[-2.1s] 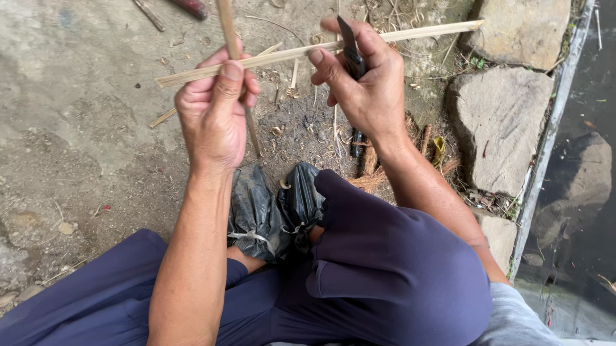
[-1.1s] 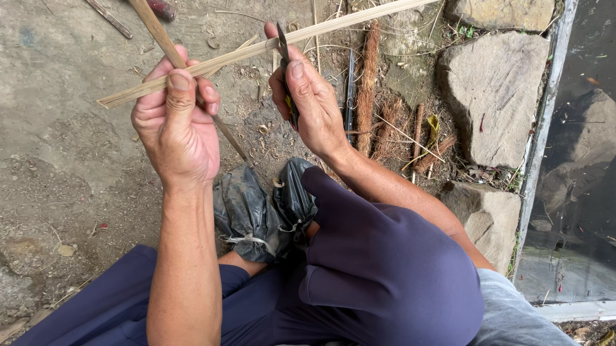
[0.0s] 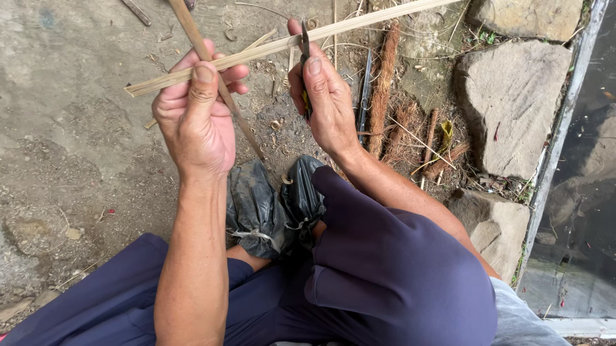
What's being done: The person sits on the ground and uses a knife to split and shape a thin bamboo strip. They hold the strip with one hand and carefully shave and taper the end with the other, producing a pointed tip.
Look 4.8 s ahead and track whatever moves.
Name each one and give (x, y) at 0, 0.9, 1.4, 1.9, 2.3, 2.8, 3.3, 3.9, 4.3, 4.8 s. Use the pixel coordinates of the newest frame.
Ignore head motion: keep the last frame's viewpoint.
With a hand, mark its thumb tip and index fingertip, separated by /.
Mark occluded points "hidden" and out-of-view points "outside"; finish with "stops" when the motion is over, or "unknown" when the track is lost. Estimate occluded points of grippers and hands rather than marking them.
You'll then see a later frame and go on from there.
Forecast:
black-bladed knife: (305, 58) (373, 52) (410, 67) (411, 64) (421, 65) (392, 76) (349, 107) (335, 127) (337, 138) (337, 142)
wide pale bamboo strip: (289, 42) (317, 42) (312, 70) (323, 53) (344, 52) (355, 60) (324, 63) (350, 79) (358, 94) (368, 94)
narrow tan bamboo strip: (205, 56) (198, 58) (175, 101) (147, 80) hidden hidden hidden (232, 166) stops
left hand: (204, 70)/(210, 47) (195, 72)/(205, 52) (175, 117)/(186, 86) (161, 89)/(159, 64) (158, 105)/(148, 100) (337, 119)/(329, 93) (291, 102)/(292, 102) (315, 117)/(315, 113) (318, 129)/(316, 127) (324, 134)/(321, 133)
right hand: (313, 66)/(298, 29) (338, 51)/(330, 23) (371, 60)/(341, 47) (374, 50)/(346, 39) (390, 54)/(367, 44) (358, 63)/(337, 60) (326, 123)/(335, 84) (332, 138)/(331, 103) (332, 147)/(332, 118) (328, 151)/(334, 127)

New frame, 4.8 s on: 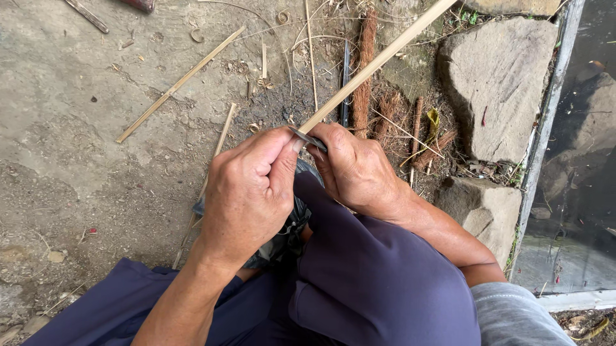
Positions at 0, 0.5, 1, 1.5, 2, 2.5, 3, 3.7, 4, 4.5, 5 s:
black-bladed knife: (317, 143) (312, 141) (306, 136) (305, 133) (333, 126) (329, 123) (336, 121) (332, 124) (322, 126) (307, 124) (297, 123)
wide pale bamboo strip: (342, 94) (331, 94) (320, 91) (320, 88) (313, 79) (306, 78) (309, 77) (310, 79) (309, 77) (312, 82) (303, 85)
left hand: (299, 140)/(296, 139) (294, 137)/(294, 136) (290, 134)/(290, 134) (290, 131)/(291, 133) (291, 129)/(302, 130) (289, 128)/(304, 124) (287, 125)/(298, 121) (290, 127)/(302, 125) (291, 125)/(304, 125) (290, 127)/(293, 130) (276, 122)/(269, 108)
right hand: (309, 152)/(312, 129) (306, 150)/(308, 125) (301, 148)/(305, 125) (298, 145)/(301, 121) (323, 133)/(313, 106) (320, 131)/(310, 100) (327, 127)/(316, 99) (324, 131)/(313, 101) (318, 134)/(309, 102) (313, 137)/(306, 100) (302, 139)/(299, 108)

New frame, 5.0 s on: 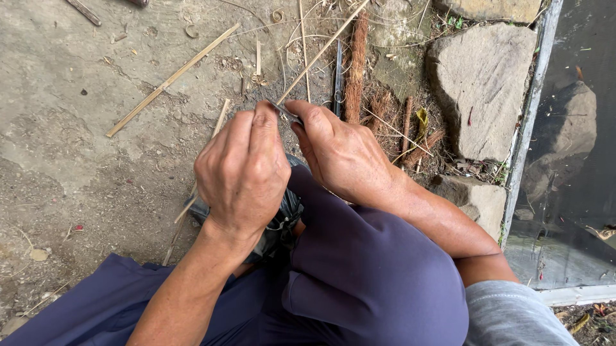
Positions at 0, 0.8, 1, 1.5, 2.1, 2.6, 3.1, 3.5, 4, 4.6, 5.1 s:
black-bladed knife: (292, 117) (275, 116) (272, 115) (303, 109) (324, 111) (303, 126) (307, 140) (336, 176) (348, 189) (331, 168) (332, 155)
wide pale bamboo strip: (298, 79) (287, 82) (283, 82) (270, 69) (278, 71) (294, 86) (297, 92) (360, 128) (383, 136) (351, 117) (340, 104)
left hand: (271, 116)/(265, 101) (261, 123)/(257, 110) (258, 121)/(255, 110) (260, 102)/(278, 98) (251, 105)/(283, 111) (266, 125)/(287, 134) (266, 137)/(287, 129) (313, 179)/(329, 172) (332, 191)/(339, 168) (315, 173)/(322, 153) (311, 159)/(313, 139)
right hand: (296, 134)/(294, 102) (280, 130)/(279, 107) (278, 129)/(278, 109) (301, 120)/(295, 82) (319, 123)/(311, 75) (306, 142)/(300, 92) (307, 152)/(301, 103) (326, 171)/(327, 141) (335, 185)/(337, 157) (333, 175)/(329, 142) (331, 161)/(331, 130)

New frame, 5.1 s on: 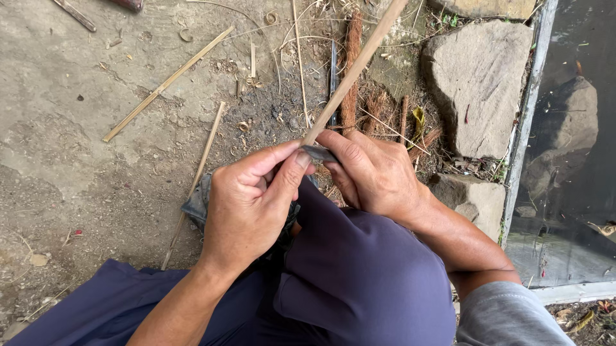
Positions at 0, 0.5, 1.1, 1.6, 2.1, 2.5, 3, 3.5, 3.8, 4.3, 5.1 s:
black-bladed knife: (326, 156) (320, 162) (326, 181) (328, 180) (319, 165) (326, 152) (369, 77) (353, 84) (330, 119) (311, 121) (307, 123)
wide pale bamboo strip: (333, 104) (327, 111) (333, 128) (350, 129) (332, 119) (301, 93) (316, 101) (313, 97) (306, 90) (309, 86) (311, 87)
left hand: (304, 160)/(307, 140) (291, 164)/(307, 152) (296, 180)/(307, 174) (307, 180)/(314, 167) (302, 168)/(306, 154) (284, 138)/(279, 124) (296, 146)/(296, 134) (290, 132)/(303, 117) (281, 126)/(298, 114) (284, 126)/(297, 113) (288, 125)/(299, 120)
right hand: (326, 161)/(325, 130) (321, 169)/(319, 129) (328, 188)/(319, 145) (332, 185)/(319, 150) (325, 175)/(318, 143) (322, 160)/(312, 137) (341, 77)/(330, 75) (330, 88)/(319, 90) (321, 123)/(314, 98) (310, 131)/(303, 104) (310, 137)/(302, 106)

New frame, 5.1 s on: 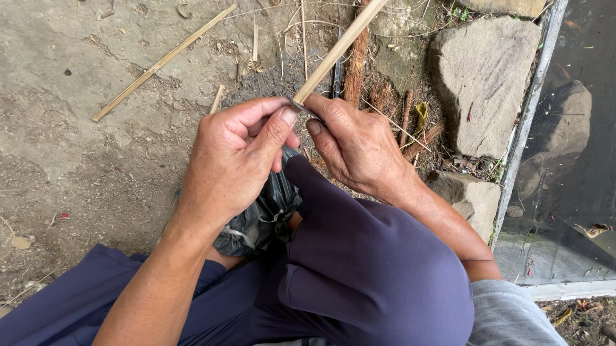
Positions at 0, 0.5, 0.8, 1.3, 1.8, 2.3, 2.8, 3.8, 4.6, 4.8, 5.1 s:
black-bladed knife: (312, 113) (309, 115) (311, 121) (302, 123) (302, 120) (315, 128) (335, 163) (314, 136) (339, 156) (338, 152) (330, 137)
wide pale bamboo strip: (319, 75) (319, 74) (328, 83) (318, 89) (303, 81) (319, 83) (366, 114) (334, 99) (359, 112) (359, 114) (334, 113)
left hand: (293, 114)/(304, 109) (293, 115)/(300, 111) (295, 120)/(297, 112) (292, 124)/(296, 112) (281, 116)/(287, 117) (294, 127)/(310, 139) (323, 163)/(330, 176) (302, 134)/(303, 129) (320, 155)/(331, 145) (316, 150)/(318, 133) (311, 136)/(309, 118)
right hand: (313, 128)/(307, 95) (313, 129)/(306, 95) (313, 135)/(310, 107) (304, 136)/(306, 115) (302, 134)/(298, 109) (318, 135)/(313, 113) (330, 161)/(331, 147) (319, 148)/(320, 128) (339, 153)/(333, 131) (342, 151)/(336, 130) (332, 144)/(333, 126)

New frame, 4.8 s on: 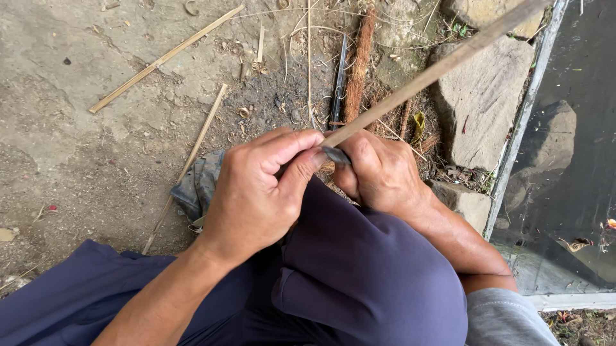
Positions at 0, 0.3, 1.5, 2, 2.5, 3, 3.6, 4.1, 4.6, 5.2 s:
black-bladed knife: (339, 157) (332, 142) (319, 118) (310, 116) (312, 92) (299, 63) (317, 150) (320, 160) (311, 165) (360, 89)
wide pale bamboo strip: (364, 120) (340, 118) (282, 127) (268, 125) (218, 124) (244, 130) (299, 135) (304, 150) (297, 159) (283, 174)
short bamboo piece: hidden hidden hidden hidden (358, 87) (318, 87) stops
left hand: (320, 153)/(323, 137) (316, 139)/(315, 122) (289, 124)/(284, 121) (283, 119)/(283, 118) (223, 82)/(229, 62) (255, 93)/(259, 85) (293, 149)/(299, 138) (299, 162)/(303, 152) (289, 172)/(303, 165) (283, 183)/(291, 179)
right hand: (343, 156)/(339, 135) (333, 149)/(336, 131) (301, 131)/(302, 109) (288, 123)/(290, 109) (295, 102)/(296, 96) (264, 69)/(264, 77) (288, 141)/(305, 143) (281, 153)/(309, 155) (286, 134)/(301, 139) (349, 78)/(351, 100)

